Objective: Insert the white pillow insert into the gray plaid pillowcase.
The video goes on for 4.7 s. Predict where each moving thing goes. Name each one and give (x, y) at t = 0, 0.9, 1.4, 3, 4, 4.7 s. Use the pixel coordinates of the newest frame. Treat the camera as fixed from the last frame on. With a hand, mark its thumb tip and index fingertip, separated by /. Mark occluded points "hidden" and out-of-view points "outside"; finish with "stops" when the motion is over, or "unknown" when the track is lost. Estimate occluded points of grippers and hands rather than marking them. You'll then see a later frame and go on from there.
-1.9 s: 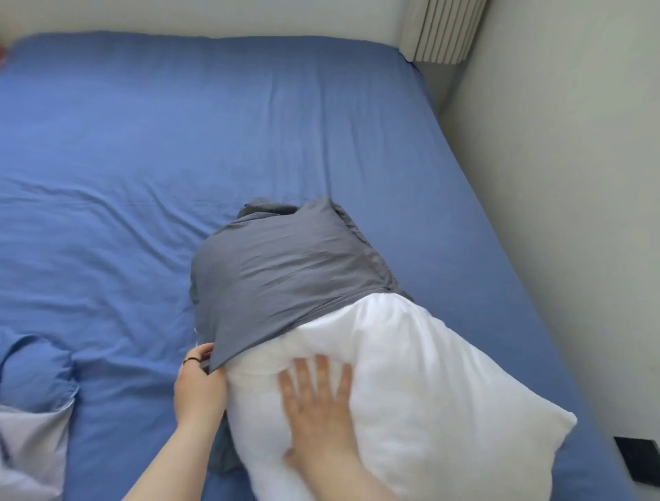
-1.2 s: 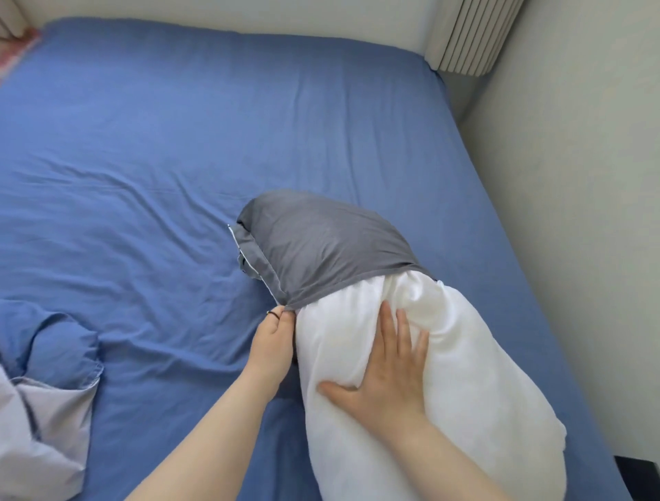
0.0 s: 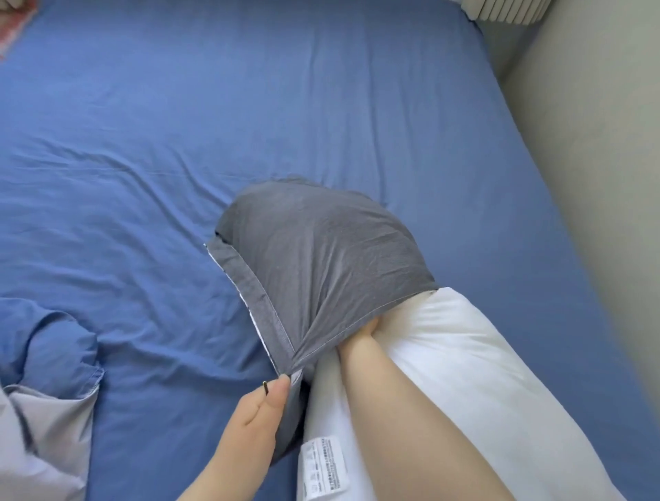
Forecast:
white pillow insert: (459, 387) (386, 413) (425, 389) (431, 428) (395, 437) outside
gray plaid pillowcase: (315, 263) (300, 261) (361, 214) (335, 257) (420, 257) (407, 325)
left hand: (281, 373)/(282, 428) (380, 302)/(392, 264) (449, 252)/(454, 272) (390, 365)/(388, 342) (326, 276)/(305, 286) (320, 366)/(335, 375)
right hand: (334, 304)/(343, 286) (409, 356)/(402, 349) (435, 294)/(420, 295) (452, 329)/(450, 338) (513, 422)/(510, 458) (428, 408)/(439, 360)

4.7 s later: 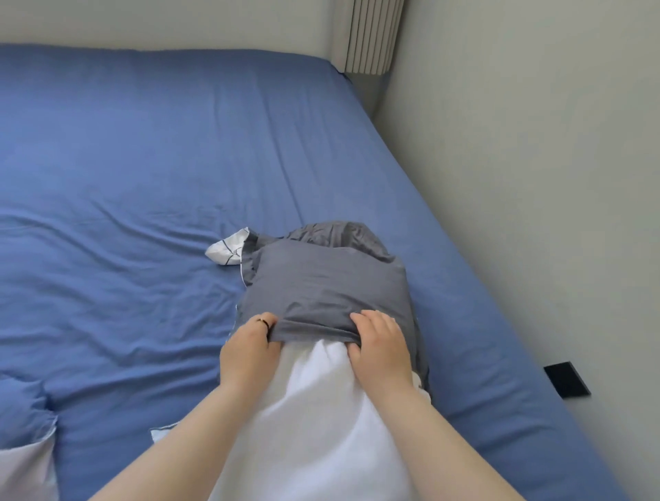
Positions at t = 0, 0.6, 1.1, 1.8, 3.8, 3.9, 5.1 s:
white pillow insert: (315, 424) (308, 419) (326, 424) (309, 412) (329, 404) (335, 407) (283, 435)
gray plaid pillowcase: (325, 284) (326, 292) (317, 293) (314, 290) (312, 282) (315, 292) (318, 301)
left hand: (270, 329)/(282, 331) (286, 329)/(297, 305) (294, 354)/(297, 329) (363, 411)/(352, 387) (368, 324)/(359, 300) (384, 340)/(372, 318) (251, 409)/(237, 379)
right hand: (350, 335)/(352, 304) (311, 356)/(312, 361) (371, 343)/(359, 325) (366, 326)/(343, 307) (375, 296)/(360, 278) (380, 322)/(375, 298) (224, 373)/(225, 361)

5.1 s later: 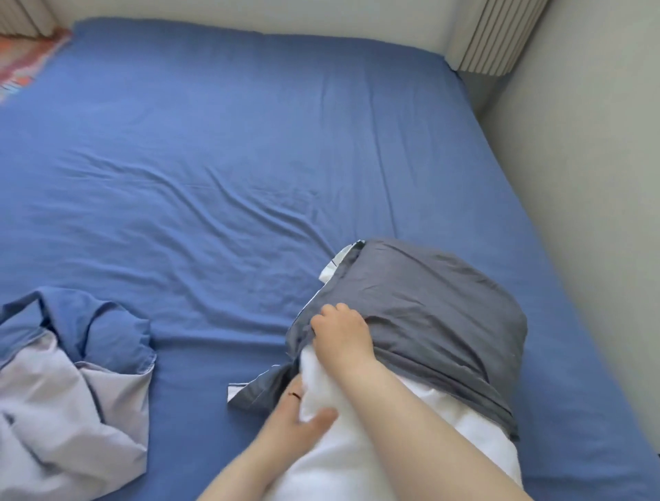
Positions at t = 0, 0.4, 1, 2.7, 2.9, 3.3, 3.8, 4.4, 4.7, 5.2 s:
white pillow insert: (361, 444) (357, 435) (351, 421) hidden (403, 460) (402, 461) outside outside outside outside
gray plaid pillowcase: (423, 315) (385, 289) (361, 274) hidden (399, 307) (398, 306) (408, 338) (419, 350) (435, 374) (425, 353)
right hand: (313, 363)/(318, 352) (280, 352)/(277, 376) (356, 344)/(355, 316) unknown

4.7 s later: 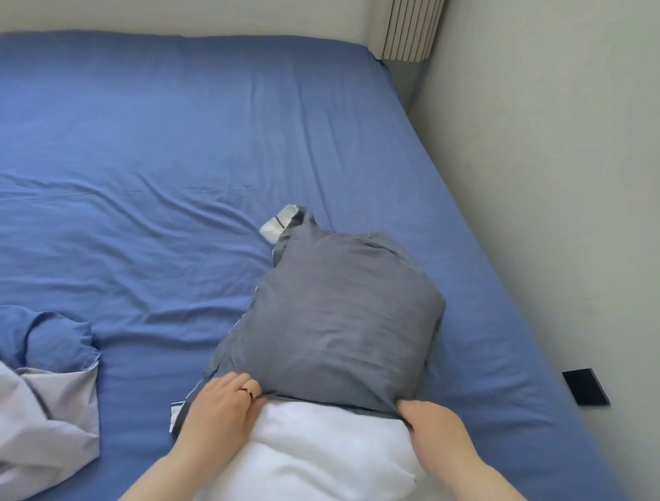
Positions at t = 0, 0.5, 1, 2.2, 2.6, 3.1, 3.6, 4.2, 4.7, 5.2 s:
white pillow insert: (330, 449) (336, 430) (351, 398) (349, 388) (355, 399) (357, 397) (423, 425) (334, 434) (350, 452) (320, 420)
gray plaid pillowcase: (335, 318) (330, 304) (325, 287) (309, 284) (316, 287) (326, 274) (305, 234) (204, 276) (217, 288) (161, 275)
left hand: (265, 381)/(247, 408) (272, 369)/(268, 337) (340, 365)/(354, 367) (349, 276)/(320, 285) (366, 343)/(350, 324) (369, 303)/(379, 290) (324, 312)/(333, 318) (225, 364)/(204, 371) (291, 348)/(295, 344) (220, 326)/(221, 312)
right hand: (404, 406)/(393, 412) (411, 390)/(405, 391) (391, 299)/(391, 294) (358, 288)/(362, 300) (374, 339)/(381, 326) (391, 352)/(387, 353) (392, 307)/(372, 302) (289, 404)/(311, 305) (307, 357)/(294, 364) (251, 343)/(255, 316)

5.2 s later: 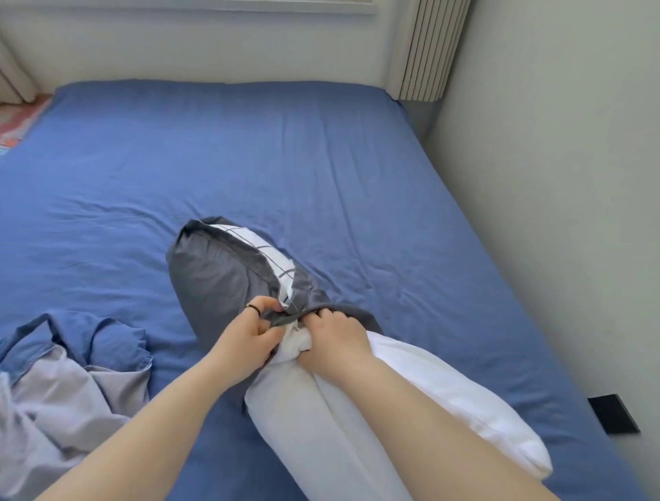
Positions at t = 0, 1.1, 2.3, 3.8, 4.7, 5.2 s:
white pillow insert: (361, 413) (378, 397) (396, 233) (361, 145) (363, 216) (437, 286)
gray plaid pillowcase: (232, 281) (216, 277) (350, 407) (337, 350) (342, 379) (266, 364)
left hand: (276, 326)/(279, 313) (279, 283)/(281, 289) (315, 260)/(310, 261) (212, 163)/(270, 188) (244, 264)/(254, 267) (301, 222)/(316, 229)
right hand: (300, 343)/(302, 321) (468, 436)/(457, 416) (596, 87)/(589, 44) (488, 250)/(479, 266) (495, 301)/(479, 298) (403, 397)/(398, 414)

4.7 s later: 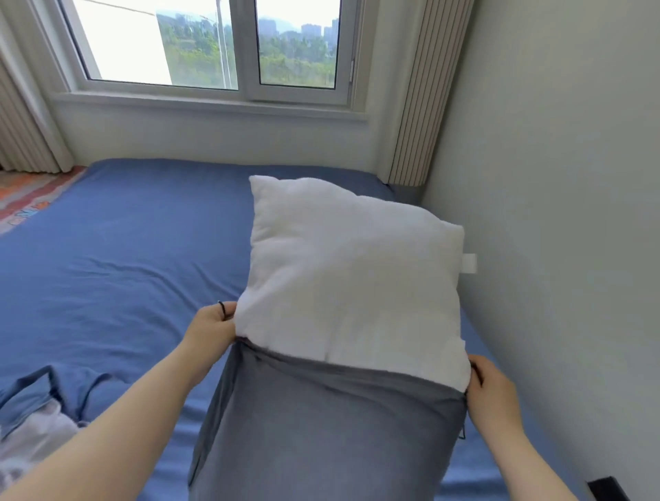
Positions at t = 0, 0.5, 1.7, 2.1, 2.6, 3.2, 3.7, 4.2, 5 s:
white pillow insert: (351, 284) (412, 345) (430, 429) (407, 421) (403, 409) (410, 406) (407, 415) (408, 407) (357, 421)
gray plaid pillowcase: (330, 434) (260, 418) (260, 414) (260, 414) (255, 393) (263, 398) (273, 384) (267, 375) (342, 324)
left hand: (251, 321)/(261, 323) (300, 287)/(313, 293) (386, 451)/(397, 412) (361, 427)/(366, 432) (333, 354)/(325, 347) (337, 358)/(336, 360) (360, 357)/(363, 362) (337, 429)/(315, 385) (282, 376)/(290, 378)
right hand: (462, 361)/(450, 358) (384, 450)/(380, 469) outside/(410, 484) (370, 419)/(360, 364) (355, 399)/(341, 368) (356, 410)/(342, 404) (354, 397)/(344, 395) (371, 376)/(366, 370) (359, 392)/(368, 394)

